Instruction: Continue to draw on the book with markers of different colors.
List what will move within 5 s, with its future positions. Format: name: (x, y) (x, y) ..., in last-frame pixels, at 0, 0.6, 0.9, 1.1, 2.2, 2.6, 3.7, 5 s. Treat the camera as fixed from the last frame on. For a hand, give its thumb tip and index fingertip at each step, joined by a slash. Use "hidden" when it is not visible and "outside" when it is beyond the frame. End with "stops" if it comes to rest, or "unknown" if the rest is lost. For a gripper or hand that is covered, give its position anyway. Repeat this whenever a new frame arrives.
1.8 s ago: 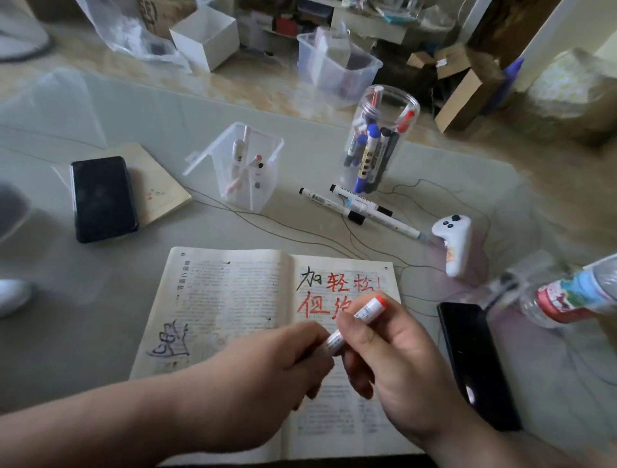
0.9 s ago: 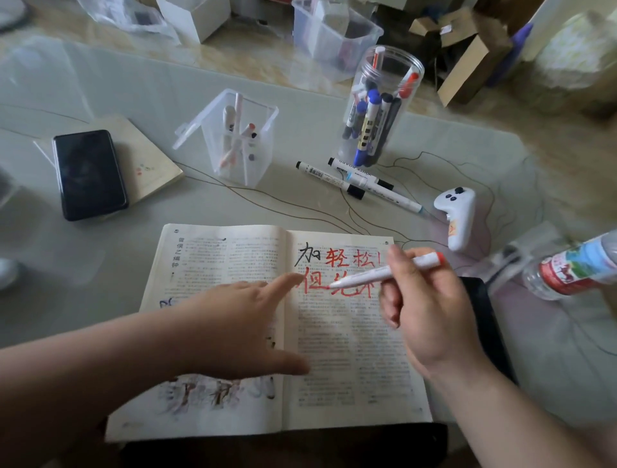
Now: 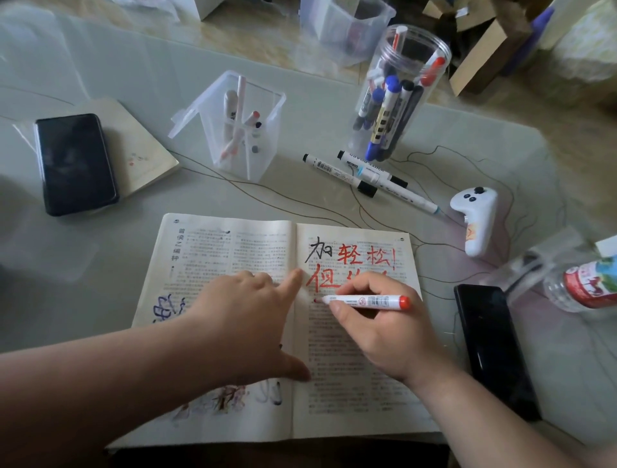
white marker with red cap: (364, 302) (358, 303) (361, 311) (376, 298) (371, 305) (378, 302) (400, 288) (395, 285)
left hand: (319, 370)/(307, 254) (317, 370)/(305, 255) (317, 370)/(307, 256) (319, 371)/(308, 257) (318, 371)/(307, 258) (319, 370)/(308, 258) (323, 369)/(312, 258) (343, 281)/(335, 301)
right hand: (332, 303)/(339, 305) (327, 303)/(337, 310) (326, 314)/(336, 321) (338, 303)/(351, 309) (336, 310)/(348, 317) (342, 305)/(355, 313) (366, 291)/(369, 296) (380, 297)/(364, 276)

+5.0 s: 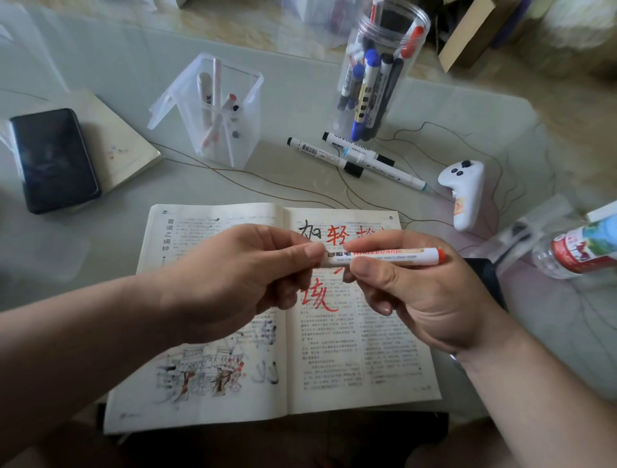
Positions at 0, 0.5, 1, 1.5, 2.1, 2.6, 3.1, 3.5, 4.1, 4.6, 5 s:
white marker with red cap: (378, 258) (335, 270) (352, 255) (396, 107) (378, 26) stops
white marker with black cap: (325, 156) (325, 156) (325, 156) (325, 156) (325, 156) (316, 152) (382, 214) (394, 299) (459, 287) (422, 268) (401, 273)
left hand: (327, 258)/(320, 278) (287, 223)/(292, 258) (309, 220)/(300, 258) (316, 141)/(291, 164) (312, 217)/(280, 232) (315, 265)/(283, 272) (332, 261)/(318, 252) (359, 310)/(337, 332) (370, 349)/(348, 279) (338, 336)/(331, 236) (334, 332)/(328, 236)
right hand: (362, 270)/(346, 251) (339, 281)/(340, 277) (361, 258)/(362, 250) (415, 84)/(419, 77) (409, 121)/(411, 116) (342, 172)/(336, 158) (347, 235)/(358, 231) (356, 312)/(352, 307) (423, 291)/(429, 293) (384, 271)/(387, 276) (365, 279)/(368, 278)

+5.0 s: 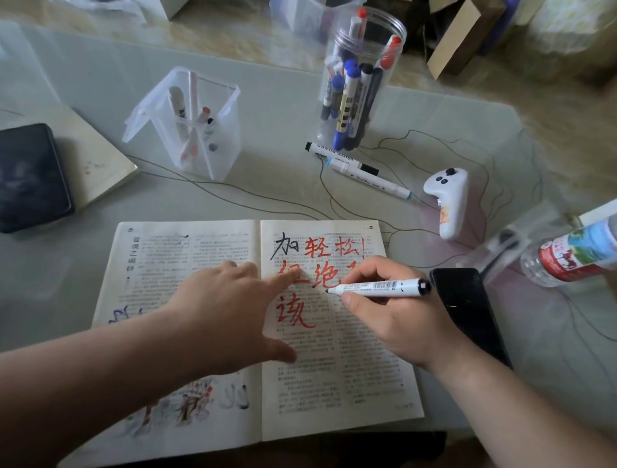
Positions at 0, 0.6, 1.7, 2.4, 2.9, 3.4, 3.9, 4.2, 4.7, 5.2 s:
white marker with black cap: (379, 289) (376, 284) (366, 287) (365, 293) (367, 289) (367, 289) (366, 290) (365, 292) (370, 291) (361, 304)
right hand: (344, 295)/(347, 293) (345, 289)/(349, 294) (330, 296)/(338, 296) (329, 301)/(339, 302) (331, 298)/(343, 301) (332, 296)/(343, 300) (332, 298)/(342, 301) (331, 297)/(343, 301) (337, 299)/(349, 304) (326, 311)/(340, 316)

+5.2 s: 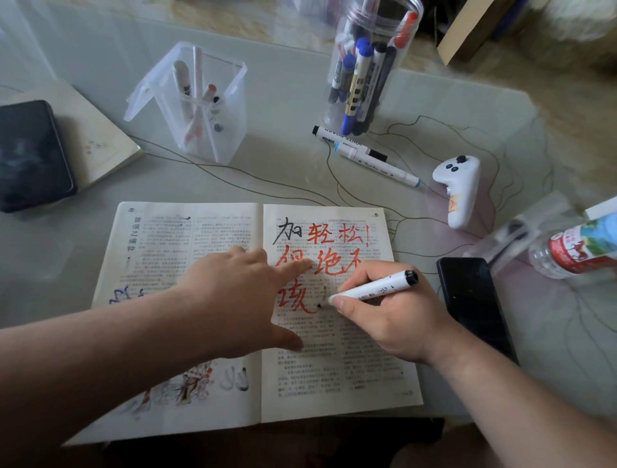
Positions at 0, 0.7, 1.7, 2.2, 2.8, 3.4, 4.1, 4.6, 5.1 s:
white marker with black cap: (370, 290) (385, 282) (389, 282) (385, 281) (421, 245) (380, 289) (311, 284) (296, 294) (340, 222)
left hand: (317, 340)/(319, 241) (318, 341)/(322, 243) (319, 341)/(321, 243) (320, 342)/(324, 242) (308, 295)/(305, 268) (320, 356)/(309, 328) (299, 274)/(275, 294) (298, 226)/(291, 293) (284, 192)/(273, 212)
right hand: (333, 298)/(347, 303) (347, 284)/(365, 293) (355, 281)/(374, 294) (348, 287)/(367, 298) (387, 264)/(369, 256) (323, 325)/(335, 312) (342, 302)/(334, 287) (304, 314)/(305, 305) (376, 218)/(365, 201)

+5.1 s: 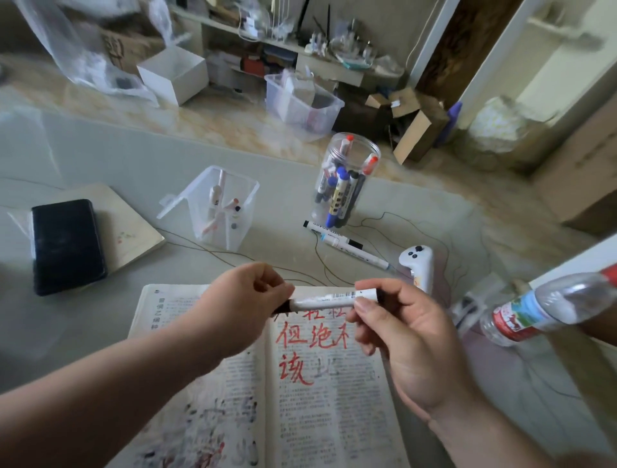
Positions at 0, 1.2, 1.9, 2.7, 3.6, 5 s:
white marker with black cap: (330, 300) (361, 169) stops
white marker with light blue ends: (355, 252) (344, 252) (364, 354) (390, 342) (384, 334) (376, 338)
left hand: (292, 281)/(284, 296) (284, 293)/(250, 313) (337, 371)/(319, 395) (363, 400)/(348, 365) (291, 419)/(293, 311) (295, 416)/(293, 312)
right hand: (362, 304)/(354, 291) (371, 266)/(360, 255) (374, 348)/(367, 347) (379, 327)/(375, 349) (357, 332)/(356, 341) (340, 343)/(351, 348)

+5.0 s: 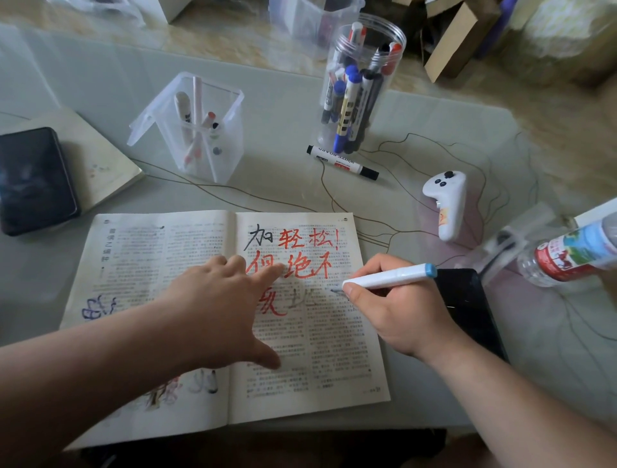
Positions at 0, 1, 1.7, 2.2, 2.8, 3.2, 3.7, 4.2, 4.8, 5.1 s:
white marker with light blue ends: (388, 279) (388, 284) (393, 276) (357, 294) (371, 256) (361, 274) (362, 260) (339, 358) (363, 265) (446, 229)
left hand: (292, 360)/(292, 251) (293, 361)/(291, 251) (295, 360)/(292, 248) (321, 286)/(307, 225) (294, 321)/(315, 268) (303, 309)/(293, 299) (335, 310)/(304, 360) (300, 346)/(308, 337) (326, 303)/(328, 279) (282, 355)/(276, 247)
right hand: (346, 285)/(358, 290) (346, 295)/(360, 300) (353, 288)/(368, 293) (327, 309)/(334, 323) (334, 248)/(330, 286) (314, 278)/(324, 301) (327, 260)/(320, 302) (297, 315)/(307, 374) (333, 267)/(317, 270) (403, 228)/(407, 232)

